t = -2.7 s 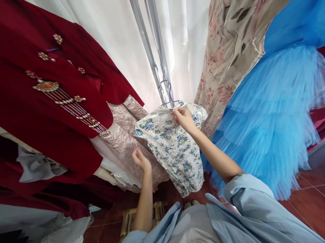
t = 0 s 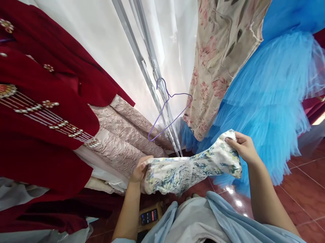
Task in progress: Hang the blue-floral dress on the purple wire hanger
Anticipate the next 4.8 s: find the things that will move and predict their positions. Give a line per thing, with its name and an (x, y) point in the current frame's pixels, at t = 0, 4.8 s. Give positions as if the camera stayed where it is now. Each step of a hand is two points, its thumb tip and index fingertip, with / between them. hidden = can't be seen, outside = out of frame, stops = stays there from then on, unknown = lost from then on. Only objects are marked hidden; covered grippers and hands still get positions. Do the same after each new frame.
white dress with blue flowers: (190, 170) (169, 149)
right hand: (224, 139)/(225, 140) (182, 165)/(184, 168)

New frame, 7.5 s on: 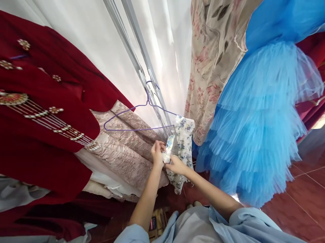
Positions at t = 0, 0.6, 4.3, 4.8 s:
white dress with blue flowers: (181, 148) (189, 166) (164, 150) (163, 147)
left hand: (156, 141)/(162, 145) (164, 171)/(164, 174) unknown
right hand: (166, 167)/(166, 162) (204, 140)/(211, 140) (173, 170)/(175, 174) (162, 144)/(164, 150)

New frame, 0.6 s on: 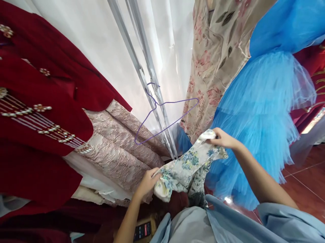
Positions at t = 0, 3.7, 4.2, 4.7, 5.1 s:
white dress with blue flowers: (189, 170) (162, 152) (162, 150) (166, 145) (166, 145)
right hand: (206, 144)/(212, 144) (171, 173)/(173, 177) (162, 147)/(163, 153) (170, 177)/(174, 184) (172, 165)/(173, 172)

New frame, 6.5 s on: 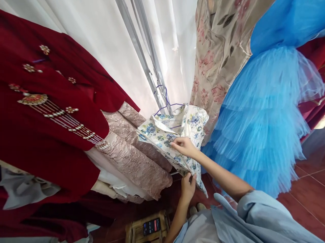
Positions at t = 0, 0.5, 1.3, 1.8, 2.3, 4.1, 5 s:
white dress with blue flowers: (176, 138) (174, 141) (175, 143) (173, 141) (170, 141) (162, 136) (191, 136)
purple wire hanger: (169, 108) (169, 108) (169, 108) (169, 108) (169, 108) (166, 108) (182, 96)
left hand: (194, 175)/(194, 181) (192, 176)/(193, 178) (169, 152)/(170, 149) (161, 108)/(163, 109) (138, 129)/(147, 129) (133, 104)/(134, 105) (148, 118)/(150, 120)
right hand: (169, 143)/(172, 147) (177, 139)/(179, 141) (168, 116)/(171, 121) (171, 125)/(173, 128) (175, 157)/(176, 157) (180, 116)/(181, 119) (231, 90)/(231, 104)

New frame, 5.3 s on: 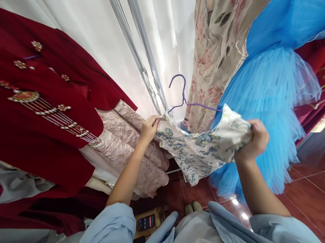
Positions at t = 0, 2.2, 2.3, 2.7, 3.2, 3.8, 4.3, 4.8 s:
white dress with blue flowers: (201, 147) (167, 148) (167, 148) (163, 148) (164, 151) (168, 141) (165, 137) (161, 143)
purple wire hanger: (187, 108) (143, 115) stops
right hand: (253, 128)/(237, 135) (174, 169)/(175, 174) (172, 158)/(174, 166) (154, 113)/(153, 117) (153, 111)/(155, 116) (158, 120)/(161, 127) (167, 135)/(170, 140) (172, 160)/(172, 162)

